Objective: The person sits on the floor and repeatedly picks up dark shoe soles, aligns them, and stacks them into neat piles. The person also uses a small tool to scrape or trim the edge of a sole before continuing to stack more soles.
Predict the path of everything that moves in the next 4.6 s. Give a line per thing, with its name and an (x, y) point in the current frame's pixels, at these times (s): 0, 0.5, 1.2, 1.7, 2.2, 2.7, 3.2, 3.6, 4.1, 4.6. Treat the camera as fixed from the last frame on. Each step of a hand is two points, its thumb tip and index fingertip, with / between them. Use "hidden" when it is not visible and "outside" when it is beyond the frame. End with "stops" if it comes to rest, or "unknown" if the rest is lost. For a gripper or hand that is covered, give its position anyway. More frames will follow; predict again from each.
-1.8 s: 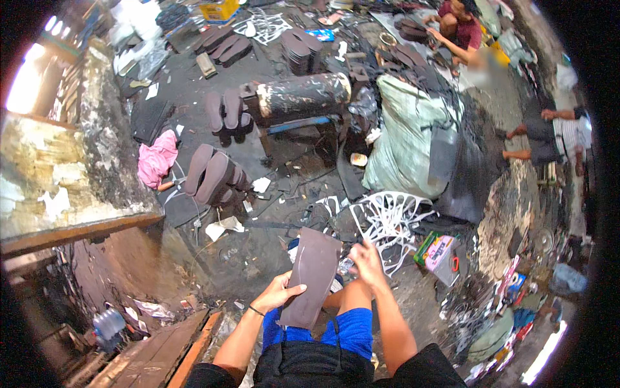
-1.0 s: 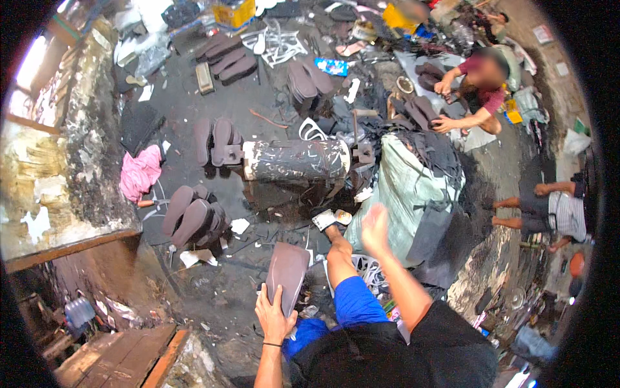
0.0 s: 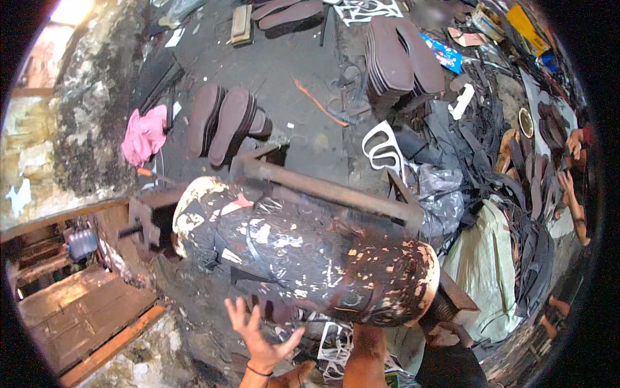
brown and grey shoe sole: (276, 310) (319, 156) (273, 50) (67, 299) (84, 351) (55, 303) (24, 203) (32, 131) outside outside
hand-cranked press roller: (305, 254) (319, 234) (322, 232) (309, 253) stops
left hand: (291, 328)/(255, 308) (322, 178)/(286, 133) (256, 16)/(249, 31) (41, 279)/(54, 258) (86, 367)/(82, 354) (48, 302)/(49, 292) (26, 237)/(29, 228) (24, 166)/(29, 156) (65, 24)/(77, 15) outside
right hand: (393, 252)/(398, 250) (404, 356)/(417, 348) (488, 176)/(492, 159) (109, 385)/(98, 350) (104, 384)/(104, 371) (68, 329)/(73, 322) (31, 246)/(36, 239) (32, 177)/(38, 174) (80, 75)/(91, 74) (124, 141)/(126, 143)

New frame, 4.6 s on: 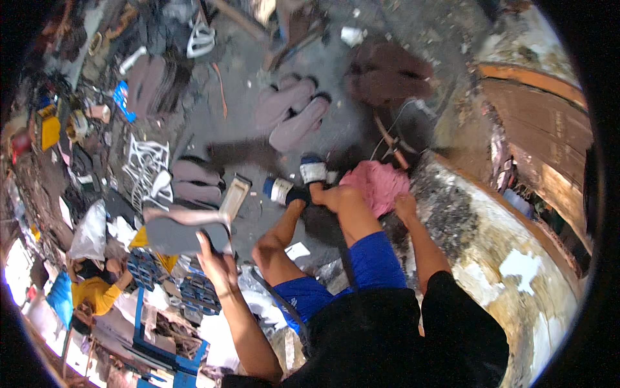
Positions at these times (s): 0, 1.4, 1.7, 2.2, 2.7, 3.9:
brown and grey shoe sole: (187, 233) (236, 197) (231, 221) (245, 235) (258, 239) (263, 238)
long knife with orange handle: (386, 134) (407, 138) (344, 174) (298, 214) (297, 232) (245, 222)
left hand: (196, 237)/(200, 226) (274, 198)/(263, 189) (246, 220)/(237, 212) (250, 235)/(247, 225) (269, 243)/(264, 232) (285, 246)/(280, 233)
right hand: (394, 196)/(395, 195) (403, 171)/(404, 147) (347, 184)/(339, 171) (328, 208)/(323, 203) (326, 222)/(320, 216) (260, 223)/(252, 217)

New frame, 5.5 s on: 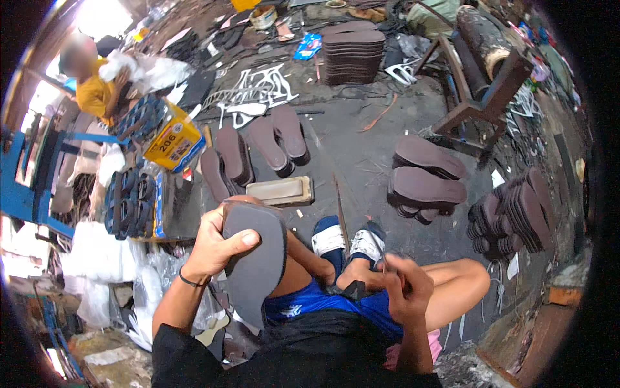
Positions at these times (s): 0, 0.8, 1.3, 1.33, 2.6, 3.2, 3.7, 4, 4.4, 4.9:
brown and grey shoe sole: (255, 260) (282, 337) (289, 335) (288, 335) (285, 240) (274, 253) (282, 265) (295, 276) (267, 287) (278, 296)
long knife with orange handle: (395, 272) (313, 319) (281, 299) (281, 299) (332, 280) (309, 274) (301, 224) (316, 160) (307, 282) (304, 280)
left hand: (257, 237)/(259, 214) (300, 337)/(303, 319) (306, 342)/(314, 315) (304, 342)/(312, 317) (303, 275)/(308, 252) (282, 294)/(293, 286) (295, 321)/(300, 297) (294, 252)/(294, 231) (251, 238)/(266, 241) (275, 269)/(287, 267)
right hand: (383, 276)/(386, 259) (366, 344)/(364, 330) (332, 329)/(327, 312) (334, 330)/(329, 314) (361, 317)/(365, 302) (341, 309)/(345, 293) (303, 212)/(304, 207) (316, 246)/(319, 234) (345, 315)/(350, 298) (364, 314)/(368, 296)

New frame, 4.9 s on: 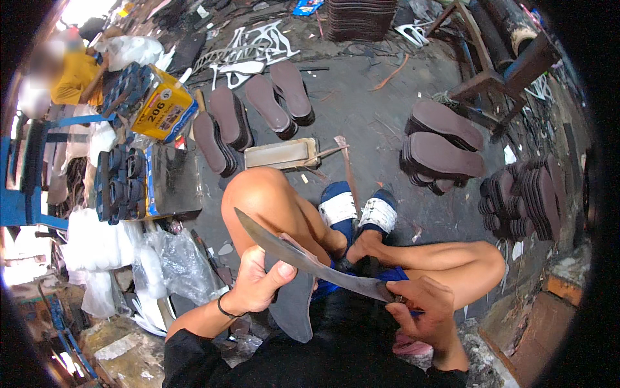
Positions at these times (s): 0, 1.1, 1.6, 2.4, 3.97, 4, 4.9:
brown and grey shoe sole: (294, 296) (276, 239) (280, 212) (324, 182) (536, 197) (557, 200) (441, 127)
long knife with orange handle: (320, 269) (336, 190) (340, 266) (290, 269) hidden hidden hidden
left hand: (291, 268)/(302, 258) (279, 258)/(311, 229) (278, 227)/(300, 218) (336, 214)/(344, 186) (431, 99)/(464, 100) (453, 65)/(489, 78) (421, 124)/(404, 107)
right hand: (386, 307)/(391, 288) (374, 276)/(361, 238) (378, 309)/(387, 292) (354, 282)/(372, 262) (573, 258)/(568, 209) unknown

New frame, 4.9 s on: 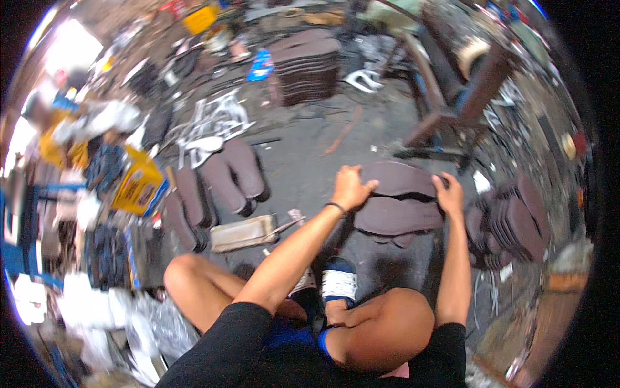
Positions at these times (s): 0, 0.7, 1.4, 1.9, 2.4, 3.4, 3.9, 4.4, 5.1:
small stack of brown soles: (225, 183) (225, 183) (232, 178) (253, 160) (247, 161) (234, 133) (398, 136) (400, 180) (405, 183)
small stack of brown soles: (247, 170) (247, 170) (258, 165) (296, 155) (297, 161) (317, 116) (490, 201) (434, 191) (437, 184)
left hand: (375, 183)/(357, 168) (207, 199)/(205, 202) (237, 181)/(242, 190) (267, 181)/(242, 168) (249, 191)/(224, 169) (236, 142)/(211, 129) (393, 123)/(391, 127) (395, 179)/(379, 180) (261, 97)/(249, 94)
right hand: (433, 177)/(442, 174) (272, 152)/(286, 141) (262, 167)/(269, 173) (307, 181)/(330, 159) (298, 189)/(325, 166) (309, 131)/(320, 125) (481, 194)/(468, 189) (430, 194)/(428, 196) (468, 141)/(478, 127)

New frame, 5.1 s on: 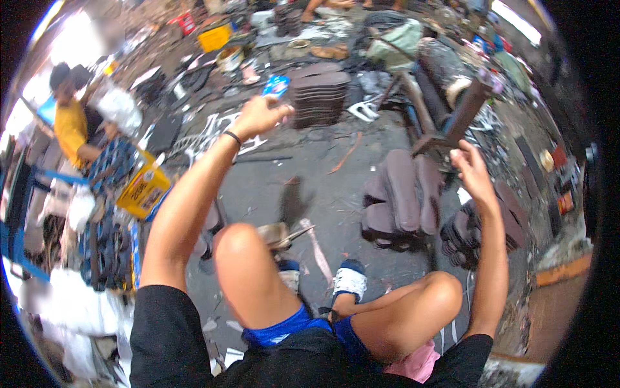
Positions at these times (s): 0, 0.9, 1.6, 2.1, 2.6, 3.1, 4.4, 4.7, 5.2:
small stack of brown soles: hidden (204, 203) (222, 170) (236, 171) (232, 178) (238, 177) (210, 157) stops
small stack of brown soles: (320, 81) (320, 81) (320, 81) (320, 81) (320, 81) (320, 81) (326, 86) (313, 90) (286, 165)
left hand: (293, 111)/(275, 109) (192, 236)/(194, 244) (224, 192)/(219, 185) (196, 220)/(187, 211) (236, 205)/(219, 160) (231, 205)/(216, 161) (281, 103)/(274, 105) (290, 89)/(284, 98) (263, 180)/(258, 180)
right hand: (453, 152)/(459, 143) (204, 211)/(229, 206) (234, 190)/(237, 187) (250, 205)/(266, 173) (253, 211)/(259, 179) (247, 211)/(255, 181) (349, 80)/(365, 86) (335, 79)/(347, 92) (279, 160)/(290, 122)

